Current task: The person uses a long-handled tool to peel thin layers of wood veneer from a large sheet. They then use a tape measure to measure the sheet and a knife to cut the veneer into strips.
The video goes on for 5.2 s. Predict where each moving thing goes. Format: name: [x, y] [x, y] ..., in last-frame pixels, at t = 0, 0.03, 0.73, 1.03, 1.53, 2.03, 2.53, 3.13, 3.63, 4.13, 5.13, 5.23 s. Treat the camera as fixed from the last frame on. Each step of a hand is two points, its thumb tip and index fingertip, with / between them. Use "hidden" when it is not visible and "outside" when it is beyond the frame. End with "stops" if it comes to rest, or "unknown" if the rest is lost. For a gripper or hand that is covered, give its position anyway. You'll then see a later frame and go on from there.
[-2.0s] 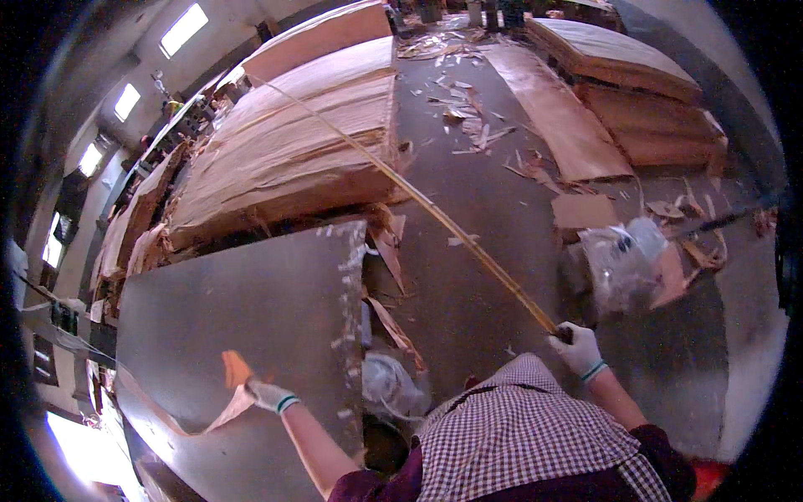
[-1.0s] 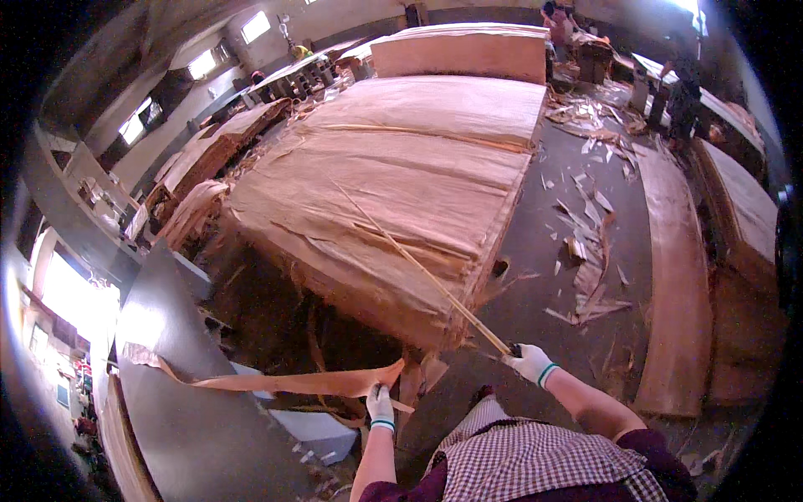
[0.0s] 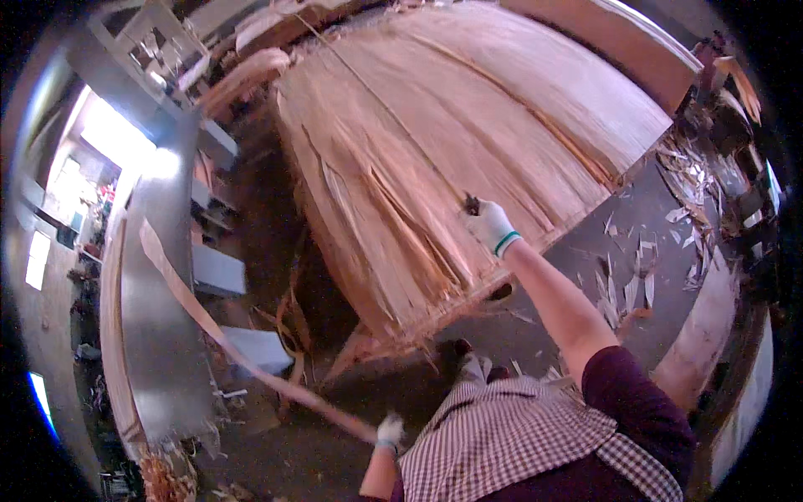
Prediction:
long bamboo pole: [391, 115] [395, 125] [430, 195] [454, 213] [443, 177] [440, 186] [514, 252] [473, 187] [526, 236] [510, 232] [427, 312] [409, 321]
long narrow veneer strip: [238, 359] [242, 353] [199, 310] stops
large split veneer sheet: [364, 201] [364, 201] [364, 201] [367, 212] [365, 196] [404, 168] [434, 164] [414, 175] [453, 181] [442, 166] [450, 177] [438, 174]
small black knife: [472, 205] [482, 215] [520, 304] [534, 303] [543, 277] [527, 270] [532, 264] [533, 256] [539, 244] [560, 225] [581, 209] [567, 233]
left hand: [398, 407]/[394, 402] [400, 406]/[396, 400] [417, 305]/[404, 308] [417, 288]/[390, 296] [423, 245]/[406, 247] [501, 204]/[489, 189] [526, 179]/[528, 184] [461, 225]/[449, 231] [497, 177]/[473, 177] [482, 156]/[483, 163] [411, 224]/[401, 214] [396, 231]/[388, 215]
right hand: [465, 220]/[470, 222] [471, 223]/[476, 225] [512, 307]/[515, 307] [525, 307]/[528, 305] [536, 278]/[537, 275] [525, 274]/[526, 272] [526, 268]/[526, 268] [531, 260]/[530, 257] [536, 251]/[536, 257] [562, 207]/[546, 219] [577, 201]/[571, 212] [561, 225]/[561, 232]

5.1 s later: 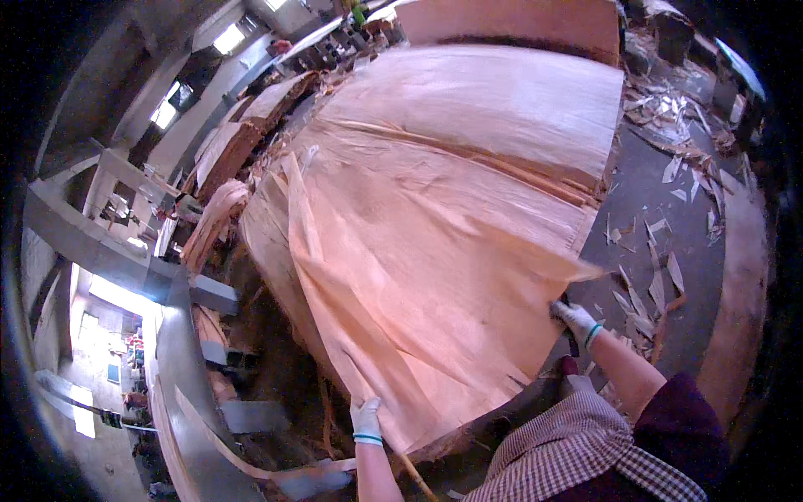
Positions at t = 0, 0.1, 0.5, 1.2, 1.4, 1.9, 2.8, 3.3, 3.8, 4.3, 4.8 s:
long bamboo pole: [412, 472] [400, 479] outside outside outside outside outside outside outside [212, 497] [212, 497]
long narrow veneer strip: [251, 469] [251, 469] [251, 469] [251, 469] [251, 469] [251, 469] [251, 469] [251, 469] [238, 456] [239, 460] [264, 452]
large split veneer sheet: [420, 301] [404, 309] [375, 381] [328, 490] outside outside [219, 501] [221, 497] [213, 491] stops
small black knife: [561, 307] [547, 348] [517, 453] outside outside outside outside outside [264, 449] [271, 453] hidden
left hand: [378, 401]/[369, 389] [367, 412]/[357, 396] [359, 476]/[348, 462] outside outside outside outside outside outside outside outside
right hand: [553, 303]/[551, 312] [537, 345]/[541, 346] [499, 442]/[498, 446] outside outside outside outside outside [261, 457]/[266, 441] [268, 460]/[273, 447] [308, 461]/[316, 456]

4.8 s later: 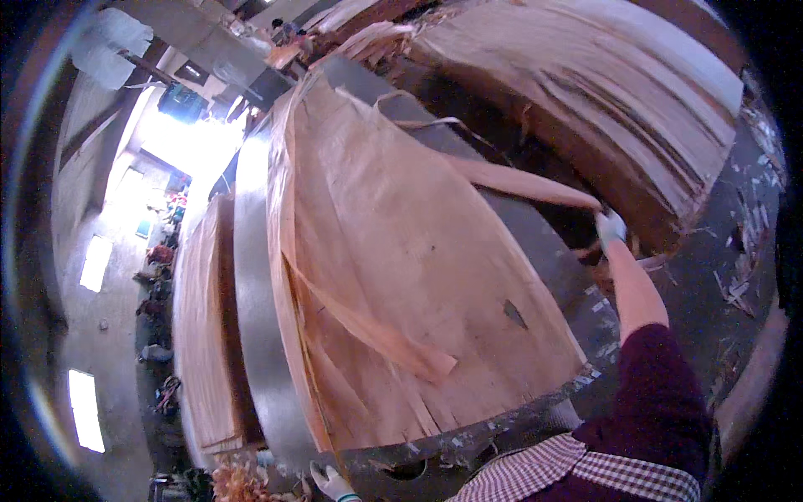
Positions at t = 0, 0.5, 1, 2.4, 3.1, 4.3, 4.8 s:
long bamboo pole: [299, 320] [299, 320] [299, 320] [299, 320] [322, 365] [225, 371] [237, 372]
long narrow veneer strip: [533, 187] [710, 402] outside outside stops
large split veneer sheet: [401, 264] [388, 288] [379, 304] [283, 378] [270, 362] [263, 350] [250, 376]
small black knife: hidden hidden hidden [349, 457] [392, 467] [275, 450] [309, 463]
left hand: [327, 465]/[316, 461] [421, 375]/[429, 349] [407, 381]/[410, 373] [259, 410]/[261, 398] [258, 409]/[257, 395] [263, 421]/[266, 418] [260, 430]/[257, 422]
right hand: [598, 209]/[602, 206] outside outside [340, 460]/[353, 450] [379, 469]/[386, 463] [272, 456]/[278, 460] [305, 467]/[308, 461]

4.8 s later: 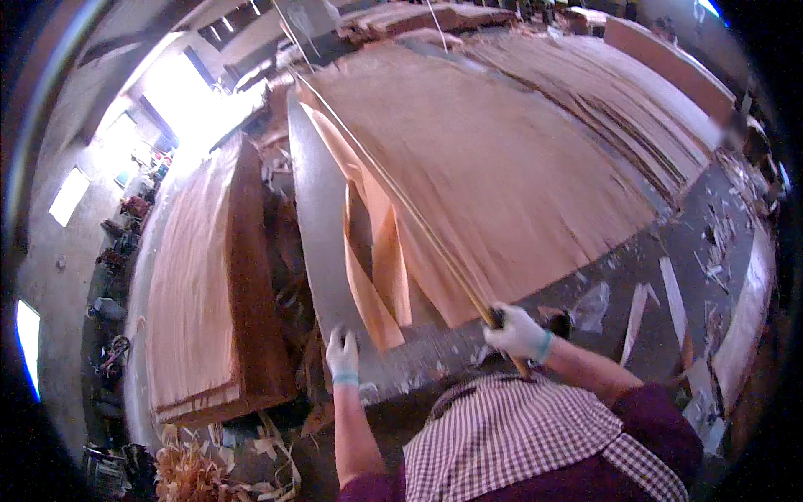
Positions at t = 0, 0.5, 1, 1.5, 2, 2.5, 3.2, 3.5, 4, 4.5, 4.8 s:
long bamboo pole: [399, 195] [444, 194] [483, 170] [479, 167] [475, 169] [480, 172] [518, 177] stops
large split veneer sheet: [464, 169] [471, 172] [476, 178] [468, 180] [463, 184] [467, 183] [469, 200] [456, 192] [467, 197] [463, 192] [463, 192]
small black knife: [496, 318] [556, 325] [547, 276] [539, 277] [537, 276] [537, 278] [434, 299] [420, 315] [438, 313] [456, 297] [425, 295]
left hand: [347, 332]/[340, 323] [415, 306]/[386, 286] [426, 303]/[398, 286] [320, 317]/[312, 302] [404, 335]/[396, 321] [395, 323]/[392, 302] [314, 297]/[312, 287] [328, 305]/[329, 292] [392, 313]/[370, 314] [399, 292]/[406, 288] [411, 334]/[428, 335]
right hand: [486, 331]/[488, 321] [541, 337]/[543, 330] [537, 286]/[539, 284] [531, 284]/[532, 281] [528, 282]/[531, 278] [530, 283]/[532, 280] [430, 308]/[432, 306] [416, 314]/[421, 314] [432, 311]/[435, 315] [436, 280]/[435, 291] [399, 290]/[405, 297]

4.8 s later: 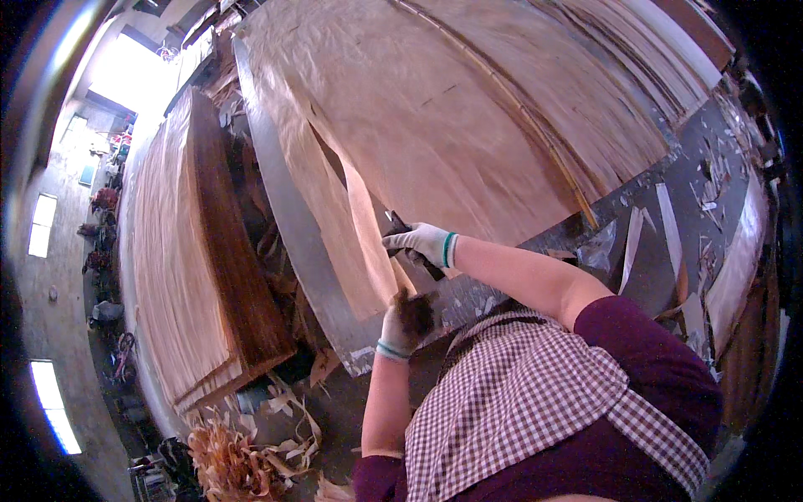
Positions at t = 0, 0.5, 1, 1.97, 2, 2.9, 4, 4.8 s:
small black knife: [415, 246] [411, 246] [421, 242] [595, 166] [602, 180] [665, 285] [612, 295] [550, 247]
white tape strip: hidden hidden hidden hidden hidden [632, 296] [600, 289] [519, 286]
left hand: [405, 292]/[423, 290] [390, 259]/[370, 253] [380, 259]/[377, 272] [560, 294]/[556, 281] [568, 299]/[566, 287] [593, 235]/[610, 232] [592, 297]/[591, 285] [519, 322]/[500, 303]
right hand: [384, 245]/[392, 249] [393, 252]/[396, 248] [416, 256]/[427, 252] [589, 173]/[587, 167] [595, 187]/[593, 182] [662, 274]/[656, 282] [613, 307]/[601, 296] [551, 254]/[550, 255]

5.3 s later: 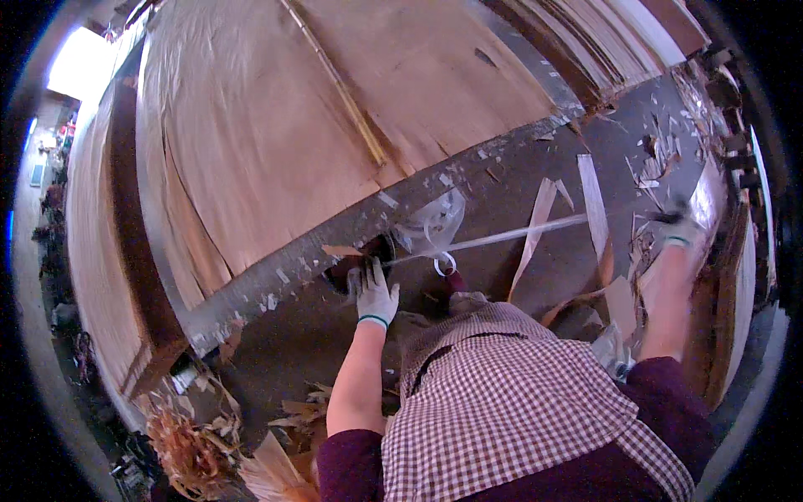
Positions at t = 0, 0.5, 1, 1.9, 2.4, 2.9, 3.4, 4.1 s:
small black knife: [671, 216] [509, 227] [384, 238] [387, 131] [410, 139] [403, 150] [469, 127] [553, 88]
white tape strip: [502, 237] [446, 260] [333, 254] [338, 212] [347, 215] [354, 217] [382, 207] [379, 204]
left hand: [397, 285]/[372, 258] [455, 286]/[446, 261] [226, 291]/[229, 286] [207, 268]/[191, 269] [217, 245]/[195, 245] [264, 209]/[238, 200] [351, 184]/[324, 160] [349, 191]/[319, 162]
right hand: [662, 201]/[656, 202] [512, 237]/[514, 234] [381, 262]/[381, 255] [374, 148]/[382, 149] [401, 156]/[410, 154] [396, 164]/[405, 154] [461, 145]/[468, 140] [545, 99]/[545, 91]

